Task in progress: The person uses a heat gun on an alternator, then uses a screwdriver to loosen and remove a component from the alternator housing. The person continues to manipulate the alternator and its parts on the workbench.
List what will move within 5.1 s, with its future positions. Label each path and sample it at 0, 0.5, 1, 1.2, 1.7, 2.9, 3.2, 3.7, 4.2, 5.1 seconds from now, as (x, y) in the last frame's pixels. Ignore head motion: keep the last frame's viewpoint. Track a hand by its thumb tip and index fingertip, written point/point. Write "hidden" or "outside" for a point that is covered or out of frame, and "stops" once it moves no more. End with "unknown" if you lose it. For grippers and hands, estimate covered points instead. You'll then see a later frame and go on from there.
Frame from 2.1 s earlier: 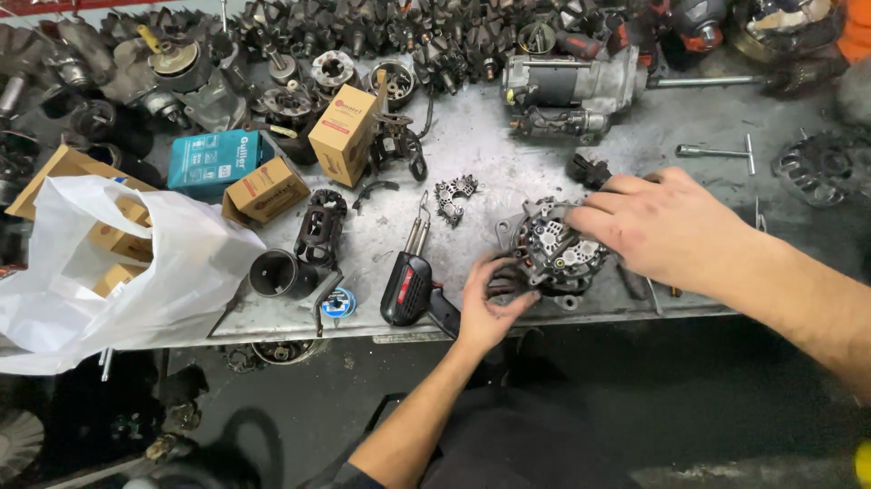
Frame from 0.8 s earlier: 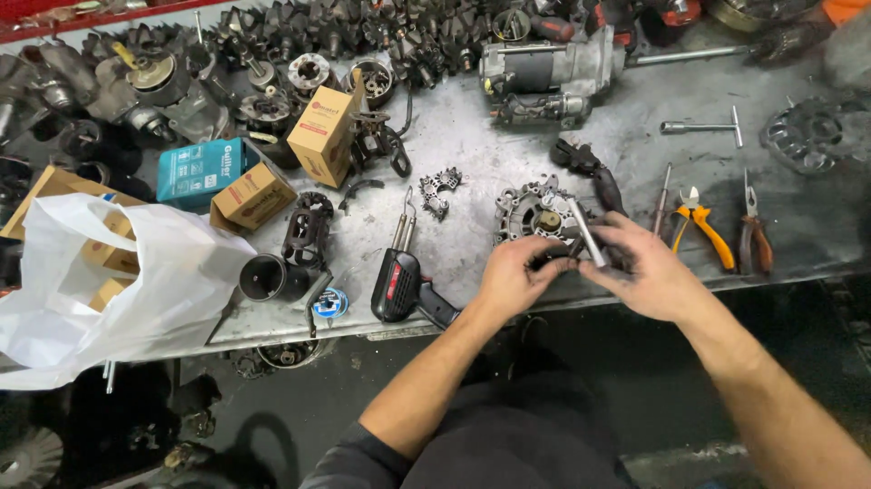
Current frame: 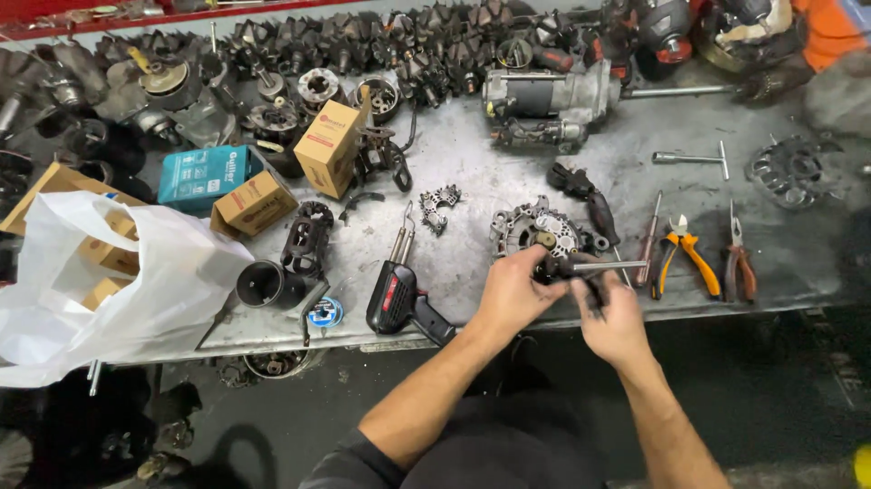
T-handle socket wrench: (599, 268) (590, 270) (589, 270) (587, 271) (574, 256) (548, 247) (535, 247) (553, 254) (548, 255) (534, 248)
left hand: (565, 285)/(541, 272) (562, 303)/(565, 258) (561, 293)/(560, 257) (565, 291)/(561, 256) (573, 284)/(571, 266) (520, 292)/(534, 219) (519, 299)/(531, 229) (537, 307)/(538, 235) (536, 306)/(534, 235) (536, 301)/(529, 233)
right hand: (572, 283)/(576, 265) (564, 284)/(586, 276) (558, 282)/(570, 270) (567, 284)/(572, 266) (598, 281)/(623, 246) (586, 282)/(564, 262) (552, 272)/(558, 247) (584, 283)/(576, 270) (589, 283)/(555, 269) (575, 287)/(551, 264)

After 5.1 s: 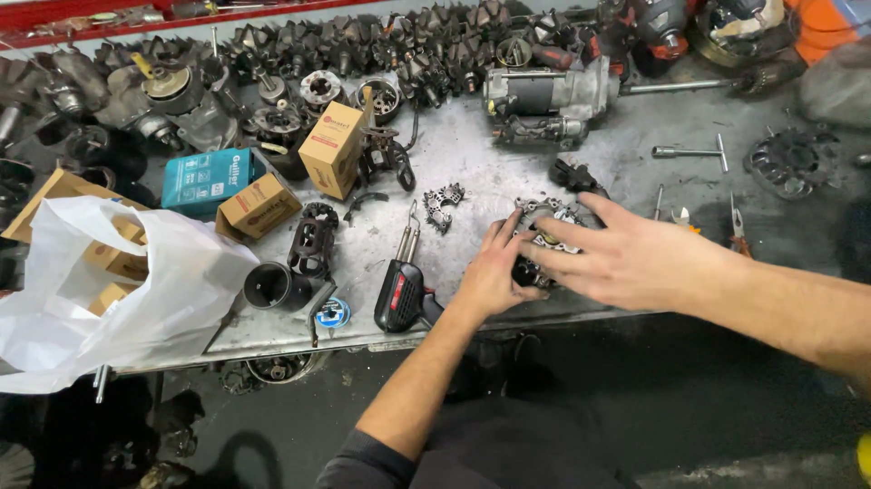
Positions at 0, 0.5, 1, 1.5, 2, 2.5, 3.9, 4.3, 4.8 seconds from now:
alternator: (546, 244) (547, 245) (545, 244) (540, 248) (544, 248) (539, 238) (551, 232) (543, 228) (544, 224)
T-handle socket wrench: (544, 244) (548, 241) (557, 237) (572, 241) (562, 245) (555, 242) (578, 274) (589, 261) (588, 263)
left hand: (542, 298)/(534, 231) (545, 299)/(536, 233) (543, 299)/(534, 233) (533, 304)/(516, 246) (528, 309)/(527, 293) (560, 286)/(547, 268) (552, 290)/(544, 261) (550, 288)/(544, 257) (550, 291)/(547, 263)
right hand: (586, 283)/(562, 261) (553, 259)/(569, 228) (593, 272)/(561, 254) (616, 265)/(595, 248) (612, 257)/(587, 247) (550, 260)/(562, 251) (553, 282)/(570, 269) (559, 272)/(569, 255) (565, 273)/(569, 258)

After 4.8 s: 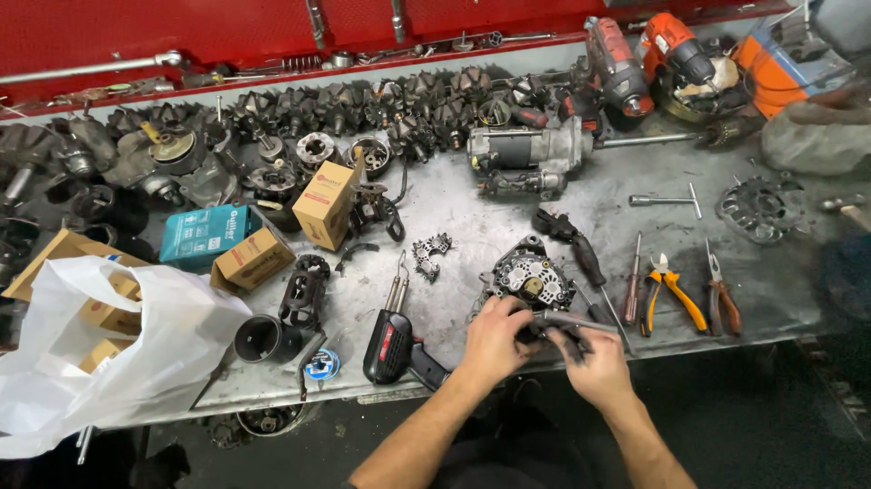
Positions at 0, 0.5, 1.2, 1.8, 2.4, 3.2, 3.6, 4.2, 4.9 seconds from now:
T-handle socket wrench: (572, 322) (577, 326) (587, 339) (562, 324) (575, 315) (575, 314) (570, 318) (580, 301) (561, 286)
left hand: (537, 349)/(532, 321) (545, 348)/(533, 312) (571, 345)/(556, 314) (576, 335)/(554, 298) (575, 329)/(559, 312) (570, 327)/(562, 314) (560, 323)/(556, 305) (544, 348)/(560, 301) (548, 340)/(558, 306)
right hand: (550, 332)/(553, 317) (548, 325)/(553, 312) (567, 347)/(564, 324) (553, 342)/(564, 330) (555, 341)/(554, 325) (556, 336)/(567, 327) (586, 339)/(584, 289) (593, 304)/(587, 278) (600, 324)/(574, 281)

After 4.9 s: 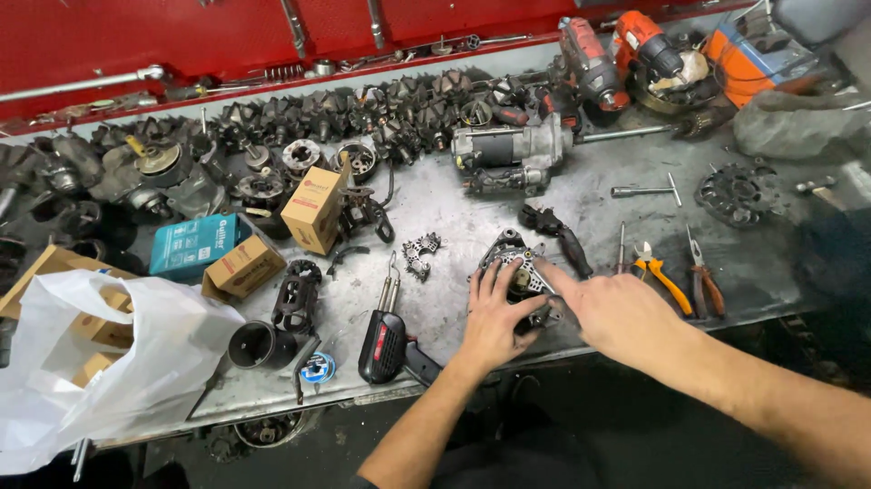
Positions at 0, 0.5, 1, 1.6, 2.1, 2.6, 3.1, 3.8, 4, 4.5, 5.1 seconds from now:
T-handle socket wrench: (544, 280) (550, 287) (547, 291) (547, 296) (545, 296) (553, 289) (548, 299) (563, 319) (555, 282) (547, 288) (545, 285)
left hand: (536, 335)/(544, 300) (539, 335)/(539, 303) (538, 337)/(540, 300) (534, 338)/(544, 297) (534, 340)/(544, 300) (532, 340)/(546, 300) (530, 337)/(542, 301) (524, 331)/(510, 252) (531, 330)/(509, 254) stops
right hand: (583, 314)/(557, 275) (575, 311)/(565, 294) (579, 315)/(567, 294) (573, 313)/(561, 294) (583, 322)/(558, 307) (571, 302)/(556, 268) (569, 322)/(563, 310) (578, 317)/(565, 303) (548, 298)/(555, 273) (590, 320)/(557, 300) (595, 316)/(557, 292)

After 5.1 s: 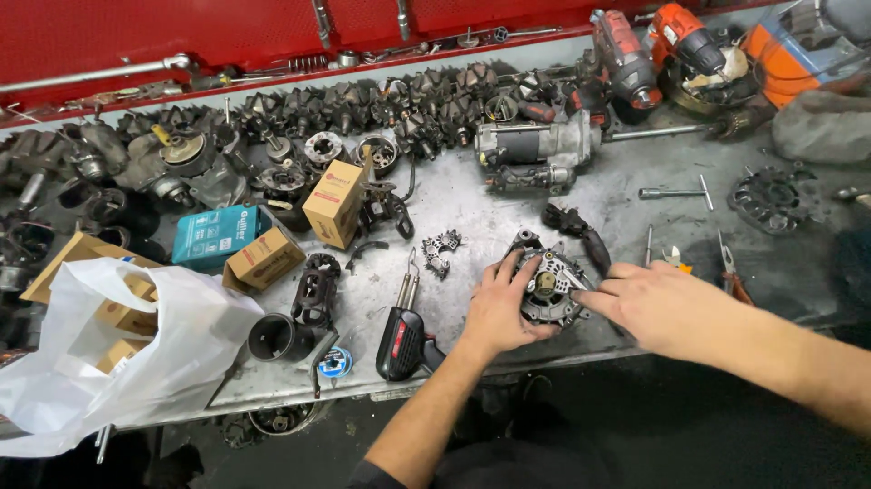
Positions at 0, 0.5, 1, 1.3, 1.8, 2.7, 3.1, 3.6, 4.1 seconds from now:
alternator: (547, 284) (547, 284) (549, 284) (544, 284) (545, 282) (534, 296) (533, 294) (529, 286) (534, 277)
T-handle socket wrench: (573, 285) (582, 292) (575, 290) (587, 313) (568, 292) (507, 301) (514, 257) (520, 268) (500, 272)
left hand: (552, 332)/(538, 257) (555, 332)/(536, 257) (552, 330)/(537, 256) (546, 334)/(539, 258) (549, 334)/(530, 256) (503, 334)/(496, 290) (509, 294)/(499, 282) (503, 306)/(490, 288) (502, 297)/(481, 286)
right hand: (626, 319)/(585, 293) (601, 320)/(602, 307) (631, 325)/(581, 303) (619, 324)/(580, 306) (593, 306)/(603, 298) (536, 291)/(512, 280) (527, 267)/(517, 239) (502, 283)/(506, 268) (497, 291)/(497, 272)

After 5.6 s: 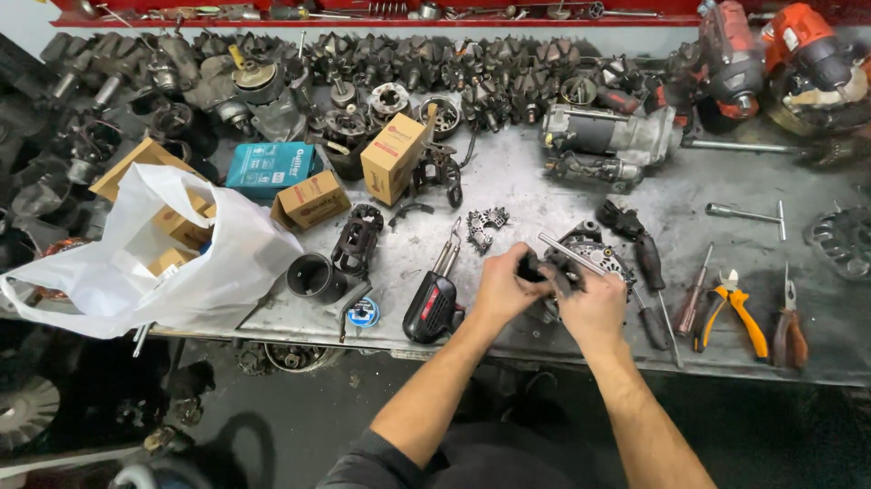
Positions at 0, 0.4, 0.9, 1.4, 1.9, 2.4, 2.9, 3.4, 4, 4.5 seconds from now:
alternator: (578, 268) (570, 272) (587, 287) (585, 290) (589, 290) (588, 293) (589, 296) (585, 305) (592, 301) (585, 295)
T-handle socket wrench: (570, 255) (571, 253) (550, 264) (554, 256) (559, 250) (558, 258) hidden hidden hidden (561, 250)
left hand: (551, 285)/(531, 270) (545, 283)/(532, 272) (545, 292)/(554, 275) (564, 288)/(571, 263) (569, 282)/(572, 259) (569, 288)/(572, 273) (563, 286)/(569, 264) (560, 294)/(565, 270) (565, 291)/(572, 270) (560, 340)/(572, 270)
right hand: (546, 266)/(555, 254) (547, 270)/(566, 252) (585, 283)/(544, 263) (598, 278)/(551, 265) (591, 257)/(561, 221) (587, 259)/(548, 225) (577, 268)/(554, 252) (577, 282)/(558, 260) (586, 273)/(563, 250) (596, 286)/(564, 261)

